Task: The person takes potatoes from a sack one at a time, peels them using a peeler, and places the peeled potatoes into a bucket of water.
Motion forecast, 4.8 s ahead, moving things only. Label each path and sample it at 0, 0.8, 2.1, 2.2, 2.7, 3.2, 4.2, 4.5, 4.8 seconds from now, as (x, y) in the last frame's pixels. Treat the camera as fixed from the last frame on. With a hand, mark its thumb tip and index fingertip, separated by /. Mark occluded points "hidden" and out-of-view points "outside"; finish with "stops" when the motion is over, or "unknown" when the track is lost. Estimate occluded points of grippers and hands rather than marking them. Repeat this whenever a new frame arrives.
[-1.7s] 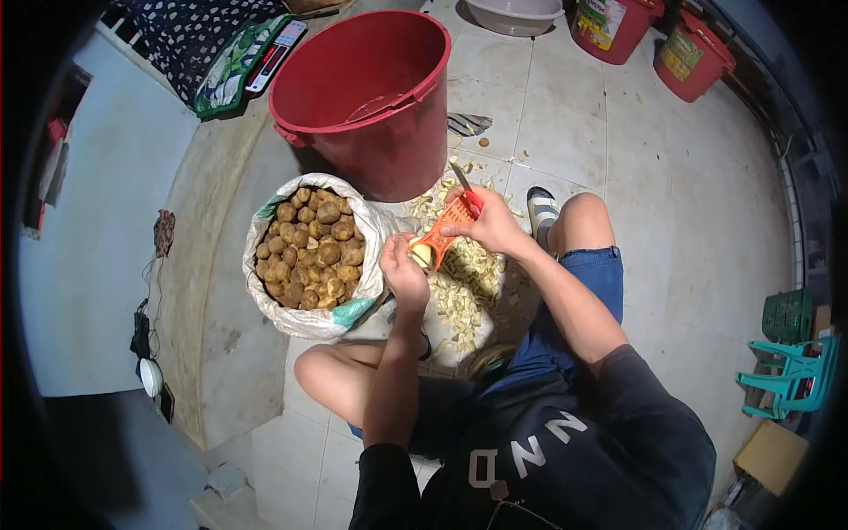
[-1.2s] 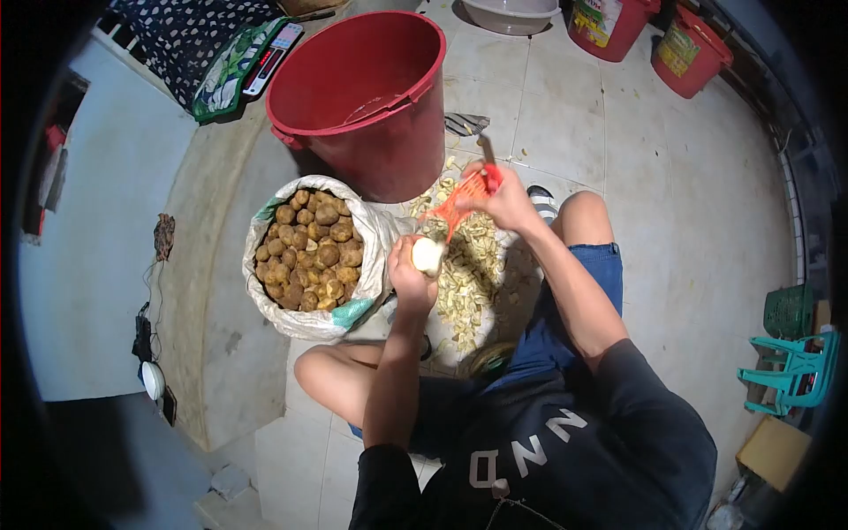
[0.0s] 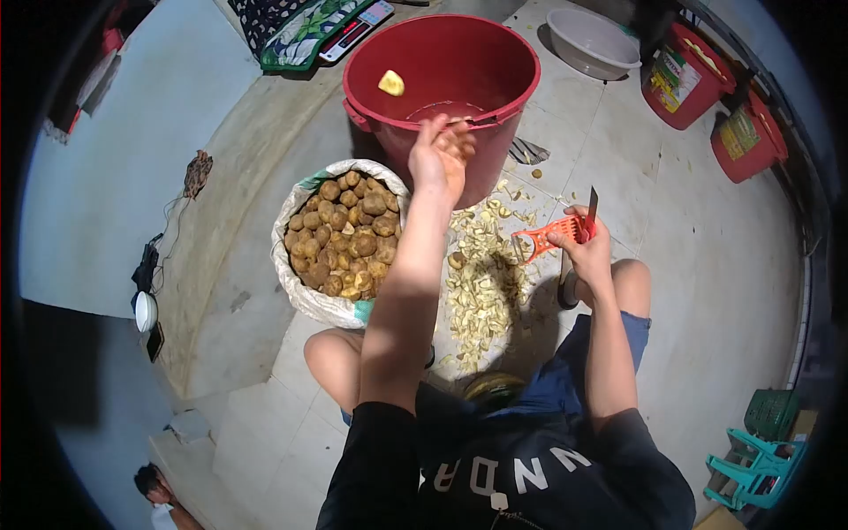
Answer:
orange peeler: (549, 236) (521, 246) (518, 244) (518, 249) (520, 254) (516, 260) (515, 259) (522, 246) (526, 246)
red-handled knife: (590, 219) (544, 224) (549, 221) (551, 226) (544, 230) (545, 231) (546, 230) (554, 221) (559, 222)
potato: hidden hidden (457, 239) (485, 266) (487, 286) (484, 281) stops
left hand: (426, 121)/(447, 117) (330, 218)/(321, 199) (449, 253)/(458, 224) (480, 277)/(493, 245) (480, 308)/(487, 269) (479, 300)/(480, 260) stops
right hand: (550, 233)/(567, 213) (524, 241)/(533, 220) (513, 251)/(525, 233) (513, 255)/(527, 235) (511, 266)/(523, 239) (508, 264)/(523, 241) (507, 269)/(519, 242) (511, 260)/(524, 237) (514, 258)/(527, 230)

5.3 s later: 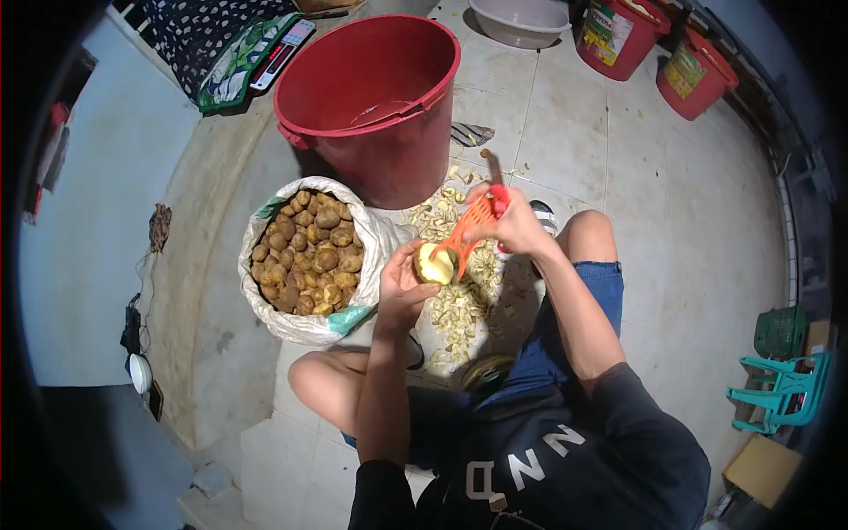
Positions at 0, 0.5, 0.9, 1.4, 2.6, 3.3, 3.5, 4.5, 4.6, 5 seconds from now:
orange peeler: (469, 227) (468, 232) (478, 213) (479, 212) (469, 234) (482, 215) (476, 215) (474, 224) (484, 213) (481, 213)
red-handled knife: (498, 189) (495, 195) (510, 184) (510, 185) (497, 195) (513, 185) (506, 184) (505, 188) (517, 184) (511, 182)
left hand: (433, 286)/(425, 241) (429, 284)/(420, 241) (415, 280)/(431, 243) (422, 284)/(430, 243) (440, 287)/(429, 245) (441, 287)/(425, 241) (437, 287)/(425, 246) (431, 286)/(425, 243) (418, 283)/(425, 240) (432, 277)/(430, 240)
right hand: (464, 236)/(469, 206) (463, 234)/(469, 206) (470, 220)/(479, 194) (470, 216)/(480, 193) (462, 243)/(469, 216) (469, 227)/(478, 201) (470, 231)/(478, 204) (468, 230)/(478, 200) (475, 221)/(485, 194) (468, 226)/(480, 195)

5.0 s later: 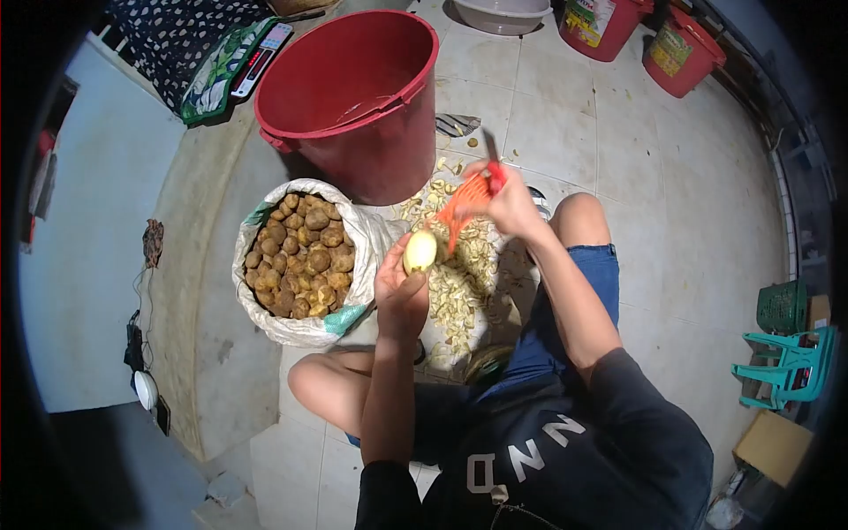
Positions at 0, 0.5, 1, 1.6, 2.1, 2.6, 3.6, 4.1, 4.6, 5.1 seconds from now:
orange peeler: (465, 203) (438, 224) (450, 207) (450, 214) (447, 212) (432, 233) (464, 198) (491, 194) (478, 204) (457, 205)
red-handled knife: (494, 170) (467, 193) (482, 176) (481, 182) (474, 183) (457, 192) (494, 166) (516, 160) (499, 169) (479, 172)
potato: (420, 252) (402, 266) (409, 265) (401, 263) (406, 260) (395, 269) (404, 268) (302, 76) hidden hidden
left hand: (419, 272)/(416, 235) (374, 255)/(377, 245) (382, 253)/(373, 243) (375, 253)/(366, 244) (386, 253)/(383, 246) (384, 248)/(392, 249) (392, 253)/(401, 251) (370, 148)/(360, 134) (280, 265)/(266, 253) (287, 228)/(280, 216)
right hand: (453, 217)/(463, 185) (433, 233)/(439, 208) (441, 227)/(447, 202) (448, 217)/(452, 193) (442, 217)/(450, 194) (430, 230)/(435, 203) (458, 201)/(465, 180) (490, 194)/(497, 174) (480, 202)/(490, 184) (461, 201)/(473, 183)

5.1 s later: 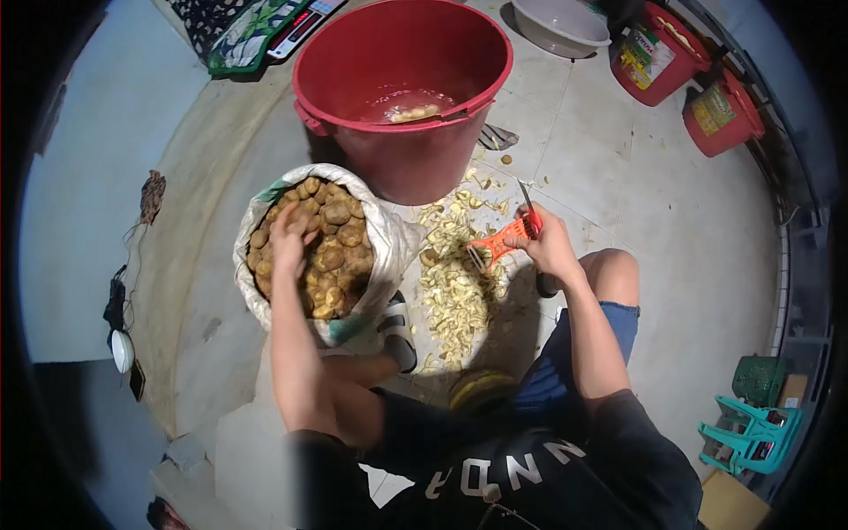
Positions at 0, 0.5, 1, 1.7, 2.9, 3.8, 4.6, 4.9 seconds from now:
orange peeler: (501, 242) (490, 264) (513, 249) (513, 252) (497, 268) (511, 253) (516, 253) (507, 263)
red-handled knife: (531, 213) (518, 235) (545, 226) (545, 229) (533, 234) (544, 226) (550, 229) (545, 232)
potato: (299, 217) (457, 294) (454, 297) (452, 298) (456, 299) (456, 307) (462, 309) (455, 302)
left hand: (305, 220)/(299, 203) (457, 306)/(453, 265) (453, 320)/(451, 278) (455, 325)/(452, 280) (458, 321)/(456, 277) (456, 332)/(460, 285) (457, 331)/(462, 285) (450, 323)/(454, 280)
right hand: (507, 240)/(522, 223) (485, 275)/(493, 251) (495, 263)/(506, 235) (500, 269)/(511, 241) stops

